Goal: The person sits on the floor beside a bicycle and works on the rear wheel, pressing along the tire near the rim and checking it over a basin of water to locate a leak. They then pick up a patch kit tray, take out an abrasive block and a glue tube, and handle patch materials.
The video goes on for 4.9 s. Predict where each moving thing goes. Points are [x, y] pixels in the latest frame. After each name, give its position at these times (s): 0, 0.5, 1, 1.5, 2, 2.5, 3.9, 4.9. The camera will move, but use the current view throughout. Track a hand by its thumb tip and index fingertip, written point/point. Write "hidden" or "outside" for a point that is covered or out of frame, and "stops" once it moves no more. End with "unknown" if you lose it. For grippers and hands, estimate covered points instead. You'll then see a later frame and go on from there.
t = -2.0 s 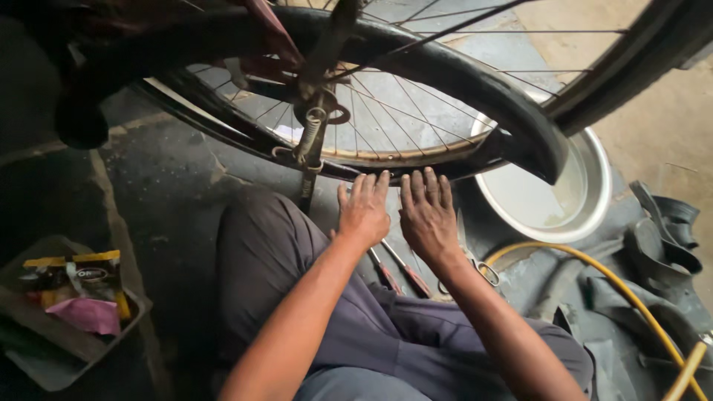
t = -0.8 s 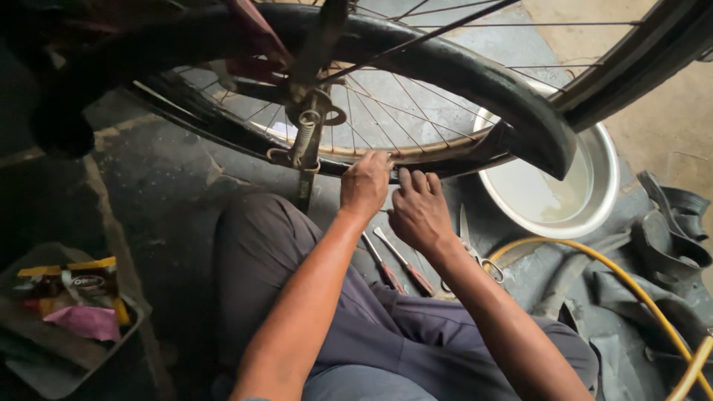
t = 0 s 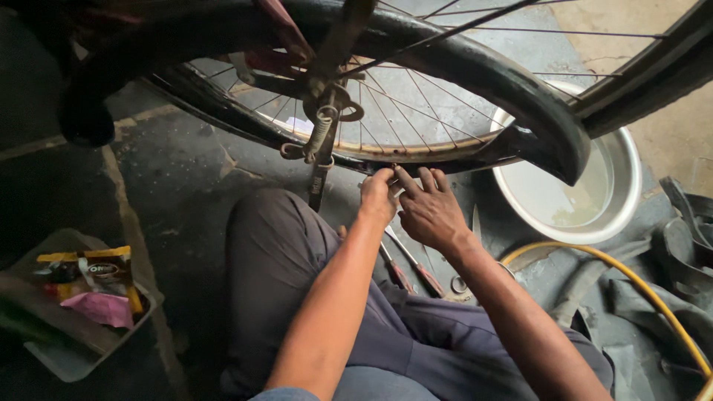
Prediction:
black rubber inner tube: [384, 37] [393, 47] [399, 34] [411, 39] [418, 32] [408, 28] [397, 47] [376, 150]
spoked bicycle wheel with black tire: [340, 45] [342, 35] [346, 27] [352, 18] [361, 25] [365, 34] [341, 14] [337, 62]
left hand: [392, 164]/[397, 163] [388, 158]/[395, 156] [397, 162]/[401, 164] [398, 163]/[407, 164] [399, 169]/[404, 173] [401, 165]/[407, 167] [400, 163]/[407, 164] [370, 188]/[368, 188]
right hand: [408, 214]/[409, 202] [402, 202]/[403, 182] [401, 198]/[399, 173] [409, 199]/[402, 183] [445, 174]/[432, 166] [434, 176]/[430, 185] [447, 164]/[420, 165] [569, 178]/[474, 142]

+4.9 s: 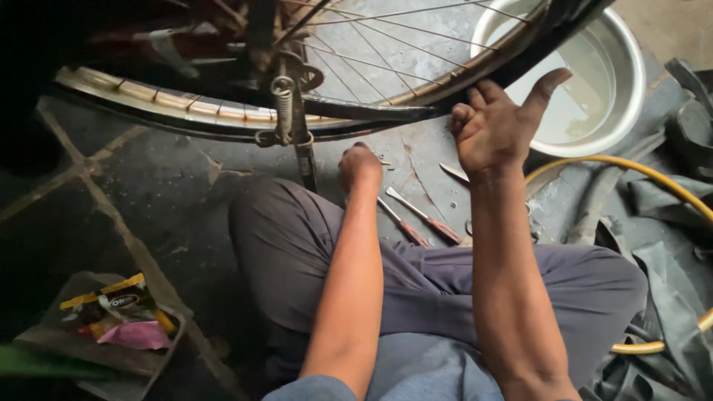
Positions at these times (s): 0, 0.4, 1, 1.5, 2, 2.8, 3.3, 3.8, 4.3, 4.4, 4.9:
black rubber inner tube: [362, 111] [367, 114] outside outside outside outside outside outside outside outside outside
spoked bicycle wheel with black tire: [295, 28] [288, 21] [264, 0] outside outside outside outside outside outside outside outside
small metal valve nut: hidden hidden hidden [408, 92] [423, 75] [422, 75] [426, 73] [425, 77] stops
left hand: [367, 154]/[365, 155] [372, 153]/[368, 152] [377, 148]/[368, 143] [398, 89]/[395, 93] [411, 64]/[403, 73] [420, 70]/[408, 74] [425, 68]/[414, 70] [410, 88]/[394, 62] [418, 81]/[415, 78] [420, 75]/[408, 80] [421, 82]/[417, 70]
right hand: [571, 84]/[461, 75] [557, 89]/[454, 79] [535, 89]/[448, 85] [498, 89]/[430, 89] [492, 84]/[421, 83] [500, 82]/[428, 81] [498, 81]/[425, 76] [504, 91]/[427, 87] [510, 94]/[425, 84] [507, 94]/[429, 87] [505, 90]/[424, 83]

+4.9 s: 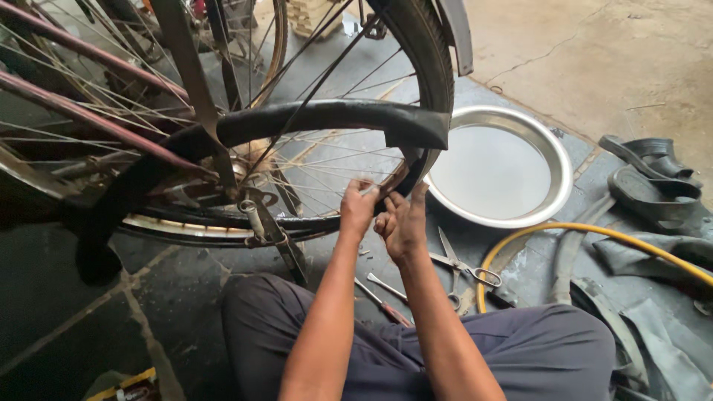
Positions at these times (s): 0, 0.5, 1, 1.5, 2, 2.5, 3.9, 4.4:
black rubber inner tube: [273, 119] [272, 120] [277, 121] [278, 117] [208, 209] [212, 211] [347, 195] [346, 188]
spoked bicycle wheel with black tire: [245, 139] [243, 136] [242, 132] [250, 135] [261, 145] [263, 150] [291, 153] [286, 153]
left hand: [375, 188]/[372, 180] [374, 188]/[358, 174] [373, 195]/[366, 182] [347, 231]/[350, 220] [368, 245]/[361, 233] [359, 246]/[355, 235] [399, 247]/[376, 217] [406, 243]/[381, 206]
right hand: [429, 185]/[378, 188] [423, 185]/[377, 188] [419, 186]/[376, 188] [435, 181]/[389, 184] [435, 164]/[420, 150] [374, 243]/[376, 222] [414, 211]/[390, 218] [402, 222]/[390, 223]

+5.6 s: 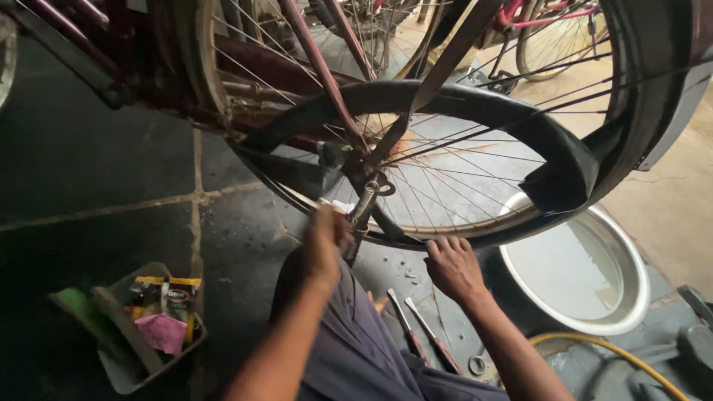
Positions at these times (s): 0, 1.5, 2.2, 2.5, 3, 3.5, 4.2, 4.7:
black rubber inner tube: [401, 96] [399, 91] [290, 110] [311, 100] [310, 155] [311, 151] [307, 152] [320, 152]
spoked bicycle wheel with black tire: [401, 123] [395, 132] [392, 140] stops
left hand: [322, 204]/[342, 213] [447, 271]/[439, 252] [424, 279]/[433, 249] [429, 263]/[435, 248] [446, 279]/[444, 242] [416, 270]/[418, 252] [421, 274]/[425, 247] [418, 271]/[410, 249]
right hand: [427, 261]/[430, 249] [512, 244]/[518, 240] [467, 276]/[476, 275] [442, 276]/[446, 270] [532, 223]/[549, 222] [466, 291]/[484, 272] [445, 280]/[450, 272] [476, 252]/[490, 254]

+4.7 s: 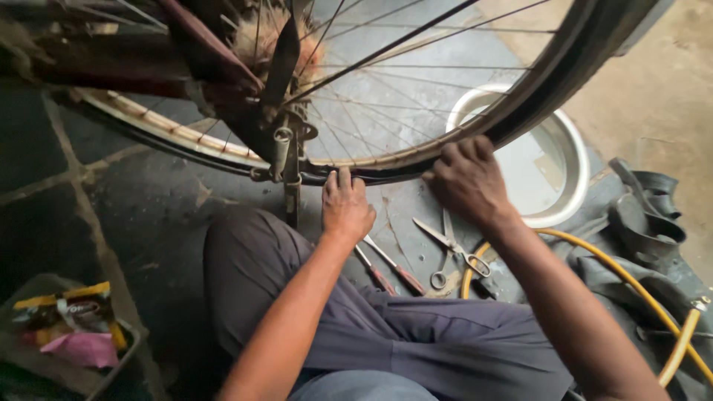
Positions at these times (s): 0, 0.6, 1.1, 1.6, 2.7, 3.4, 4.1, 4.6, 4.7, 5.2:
black rubber inner tube: [217, 84] [226, 1] outside outside outside [114, 62] [207, 127] [183, 106] [184, 105] [180, 91]
spoked bicycle wheel with black tire: [295, 56] [301, 25] outside outside outside [292, 6] [318, 73] [300, 45] [300, 49] [286, 33]
left hand: [369, 205]/[357, 183] [380, 204]/[369, 174] [184, 30]/[156, 23] outside outside [326, 191]/[327, 163] [370, 203]/[368, 176] [409, 189]/[407, 166] [421, 193]/[420, 161] [238, 152]/[233, 152]
right hand: [427, 177]/[442, 175] [384, 209]/[390, 198] [385, 212]/[390, 207] [374, 194]/[384, 185] [475, 108]/[487, 98] [453, 124]/[485, 110] [447, 143]/[461, 133] [443, 143]/[456, 133] [443, 141]/[456, 132] [444, 134]/[461, 122]

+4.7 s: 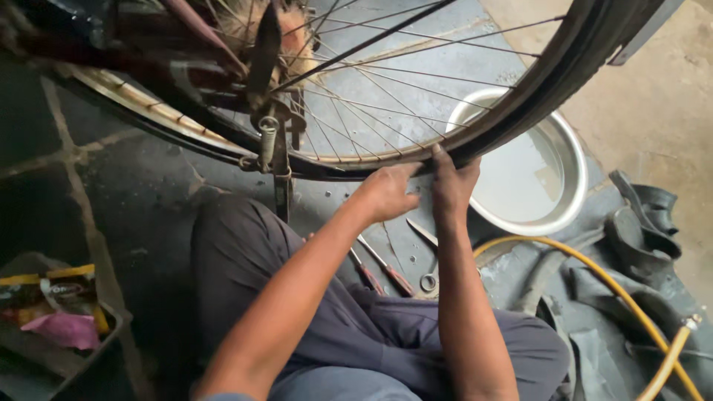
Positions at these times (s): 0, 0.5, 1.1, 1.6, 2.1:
black rubber inner tube: [178, 95] [173, 80] [140, 97] [51, 21] [91, 43]
spoked bicycle wheel with black tire: [290, 45] [298, 27] [296, 0] outside [304, 2]
left hand: [414, 198]/[415, 166] [229, 145]/[224, 145] [188, 137]/[177, 133] outside outside
right hand: [439, 146]/[453, 139] [440, 140]/[459, 129] [440, 134]/[455, 128] [439, 130]/[452, 127] [438, 129]/[453, 113]

